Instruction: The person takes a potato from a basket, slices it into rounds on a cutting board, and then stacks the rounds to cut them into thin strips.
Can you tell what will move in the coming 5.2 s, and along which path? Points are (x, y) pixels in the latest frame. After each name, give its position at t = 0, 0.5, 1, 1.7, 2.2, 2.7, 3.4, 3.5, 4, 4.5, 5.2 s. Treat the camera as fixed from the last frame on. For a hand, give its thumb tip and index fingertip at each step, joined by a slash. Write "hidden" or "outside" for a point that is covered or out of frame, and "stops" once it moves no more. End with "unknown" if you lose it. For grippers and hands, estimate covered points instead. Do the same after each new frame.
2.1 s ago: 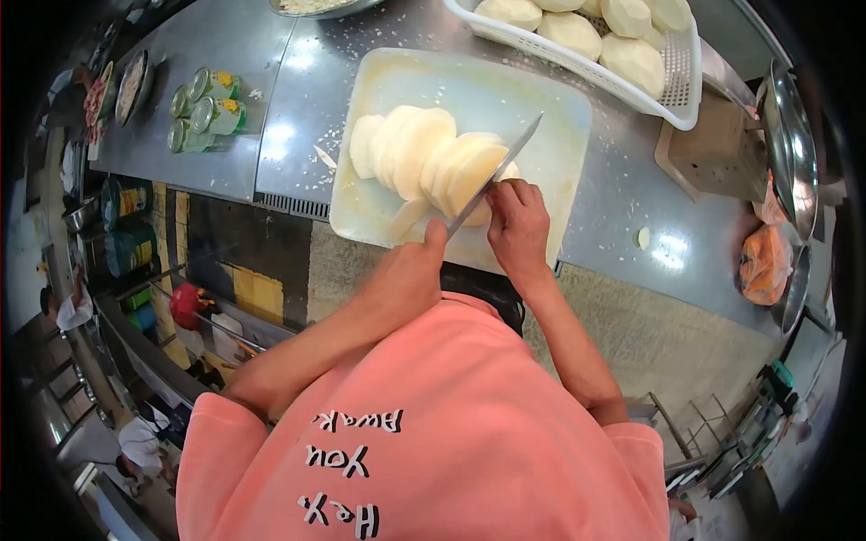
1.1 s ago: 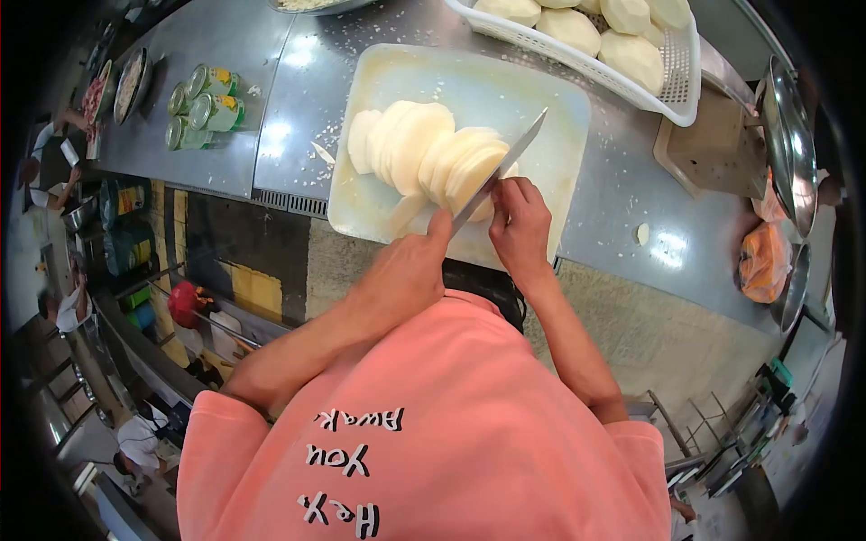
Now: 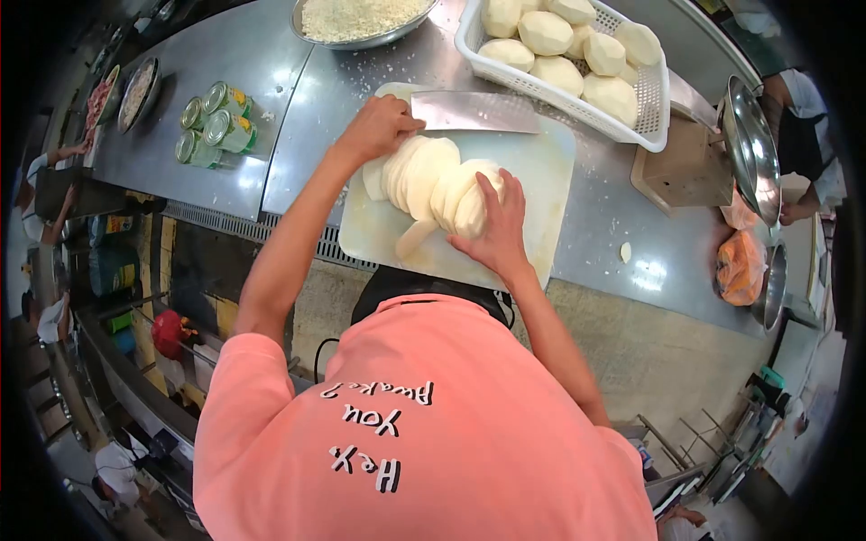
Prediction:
cleaver with wooden handle: (467, 112) (467, 112) (467, 112) (467, 112) (467, 112) (467, 112) (469, 111) (470, 111) (395, 137) (400, 141) (398, 156)
sliced peeled potato: (438, 183) (434, 181) (435, 180) (447, 187) (460, 187) (467, 191) stops
left hand: (408, 128)/(425, 116) (418, 217)/(410, 206) (390, 170)/(385, 151) (380, 142)/(382, 126) (385, 170)/(369, 150) (386, 159)/(385, 142) (386, 131)/(390, 113) (391, 132)/(400, 111) (354, 208)/(355, 179) (364, 210)/(360, 183) (366, 228)/(362, 207)
right hand: (453, 231)/(480, 171) (467, 228)/(492, 179) (441, 230)/(466, 163) (399, 189)/(431, 134) (406, 198)/(421, 143) (405, 190)/(421, 142) (474, 202)/(510, 171) (474, 201)/(511, 170) (436, 172)/(439, 159) (424, 156)/(417, 147) (424, 154)/(413, 141)

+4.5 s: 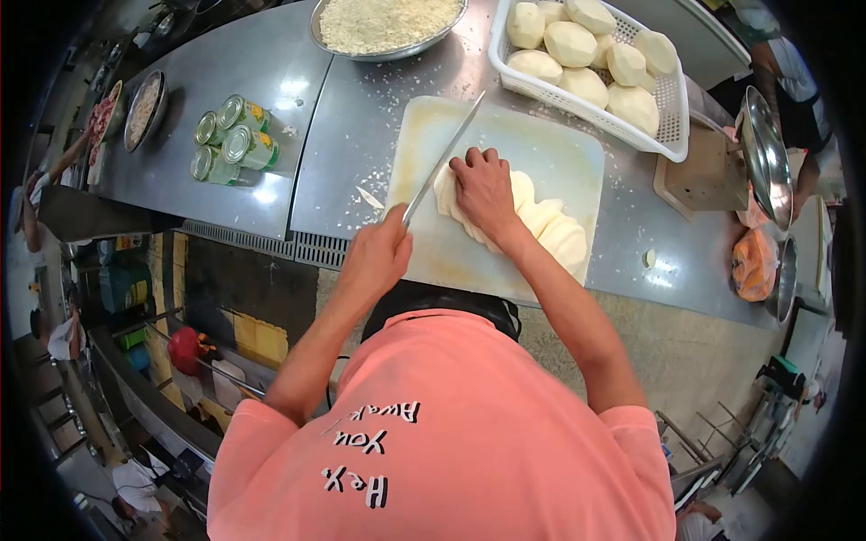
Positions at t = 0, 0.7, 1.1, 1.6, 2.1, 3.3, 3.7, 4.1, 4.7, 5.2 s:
cleaver with wooden handle: (442, 160) (442, 176) (447, 173) (446, 175) (460, 157) (454, 181) (462, 171) (456, 185) (466, 172) (470, 172)
left hand: (409, 232)/(404, 204) (413, 249)/(407, 229) (419, 241)/(414, 223) (418, 248)/(411, 232) (430, 232)/(422, 216) (430, 249)/(421, 234) (435, 244)/(428, 234) (426, 257)/(418, 244) (436, 247)/(427, 228) (439, 246)/(432, 231)
right hand: (463, 173)/(455, 163) (463, 171)/(451, 158) (465, 171)/(454, 159) (465, 171)/(458, 160) (467, 173)/(460, 161) (471, 172)/(464, 159) (473, 173)/(466, 161) (477, 178)/(469, 167) stops

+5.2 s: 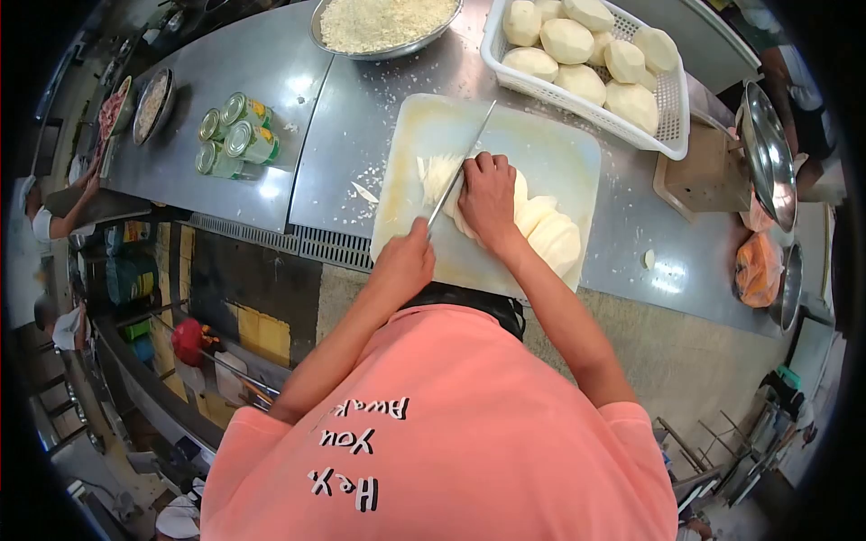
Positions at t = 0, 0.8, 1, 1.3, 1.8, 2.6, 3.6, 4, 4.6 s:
cleaver with wooden handle: (460, 168) (468, 156) (458, 174) (465, 164) (469, 174) (466, 174) (473, 180) (482, 167) (476, 180)
left hand: (428, 240)/(422, 225) (434, 230)/(428, 214) (424, 246)/(419, 229) (429, 242)/(423, 224) (430, 250)/(422, 240) (429, 249)/(424, 236) (437, 249)/(432, 234) (442, 245)/(437, 232) (438, 259)/(432, 246)
right hand: (470, 176)/(465, 163) (477, 176)/(474, 166) (477, 180)/(473, 169) (477, 179)/(472, 169) (478, 179)/(472, 164) (481, 181)/(476, 164) (486, 185)/(482, 171) stops

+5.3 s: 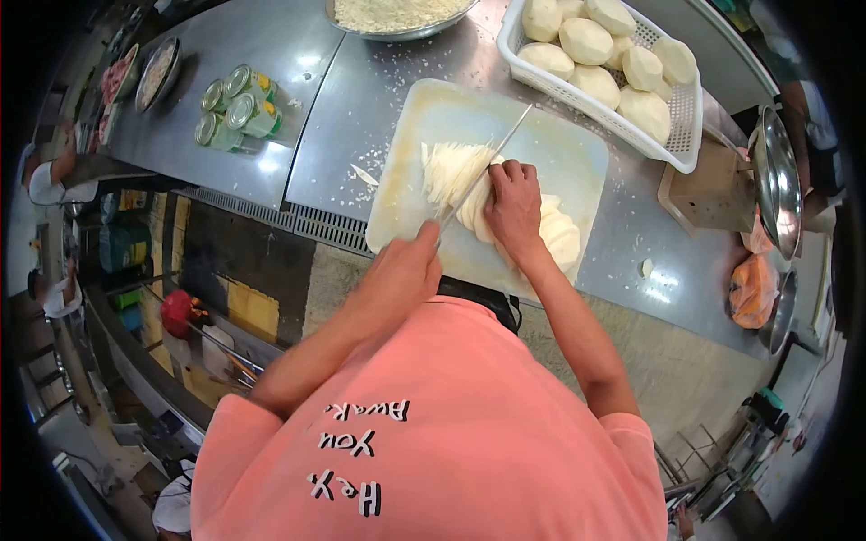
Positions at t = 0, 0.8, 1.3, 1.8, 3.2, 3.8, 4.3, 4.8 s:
cleaver with wooden handle: (483, 169) (488, 170) (486, 179) (496, 168) (507, 162) (510, 173) (496, 194) (506, 184)
left hand: (431, 258)/(426, 243) (440, 253)/(435, 238) (442, 258)/(437, 246) (454, 235)/(448, 223) (462, 230)/(458, 219) (457, 250)/(454, 237) (451, 267)/(445, 257) (461, 249)/(457, 240)
right hand: (497, 184)/(492, 171) (498, 184)/(494, 167) (499, 185)/(497, 170) (504, 186)/(502, 174) (509, 196)/(508, 182) stops

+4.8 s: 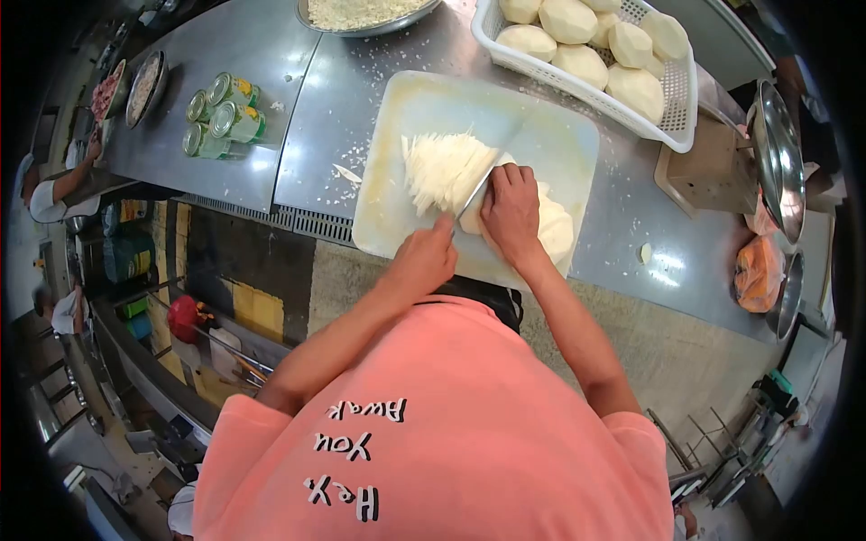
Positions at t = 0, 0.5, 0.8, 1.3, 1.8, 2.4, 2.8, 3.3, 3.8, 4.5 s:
cleaver with wooden handle: (487, 173) (498, 158) (490, 183) (501, 171) (495, 180) (497, 189) (504, 182) (513, 175) (504, 191) (503, 180)
left hand: (445, 242)/(440, 233) (455, 228)/(449, 217) (442, 265)/(435, 253) (450, 251)/(445, 239) (447, 264)/(441, 251) (451, 265)/(446, 255) (456, 255)/(453, 244) (461, 259)/(458, 247) (458, 271)/(453, 261) (453, 247)/(449, 236)
right hand: (494, 184)/(492, 173) (501, 184)/(502, 177) (501, 190)/(501, 180) (502, 191)/(502, 179) (502, 189)/(503, 178) (508, 197)/(509, 188) (509, 195)/(509, 186) (510, 195)/(512, 186) (512, 197)/(513, 188) (512, 204)/(518, 193)

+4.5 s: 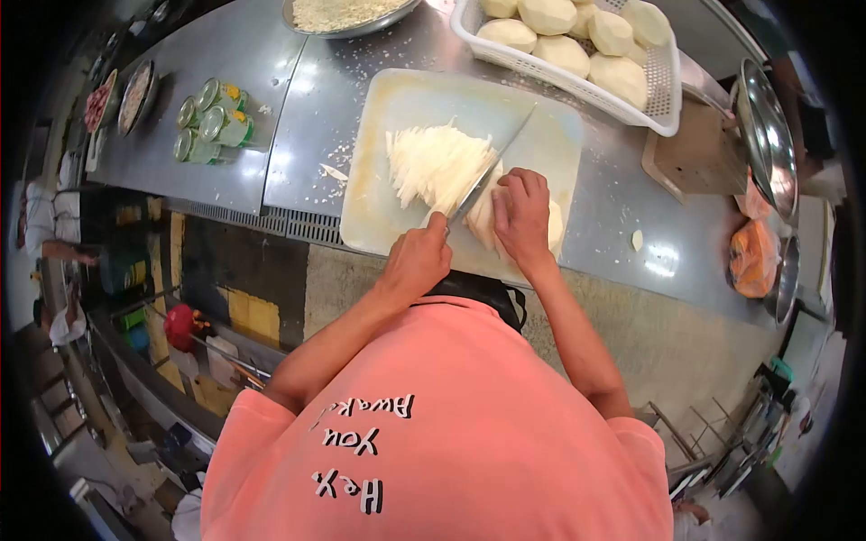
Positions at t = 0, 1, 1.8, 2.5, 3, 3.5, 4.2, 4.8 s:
cleaver with wooden handle: (487, 170) (499, 156) (503, 166) (505, 168) (506, 167) (510, 164) (507, 163) (511, 179)
left hand: (440, 240)/(435, 228) (452, 220)/(448, 219) (457, 234)/(449, 231) (458, 233)/(452, 230) (464, 223)/(458, 221) (461, 231)/(454, 228) (469, 216)/(463, 214) (459, 246)/(456, 239)
right hand: (497, 193)/(503, 182) (503, 180)/(501, 169) (504, 181)/(502, 172) (507, 181)/(506, 173) (508, 180)/(508, 173) stops

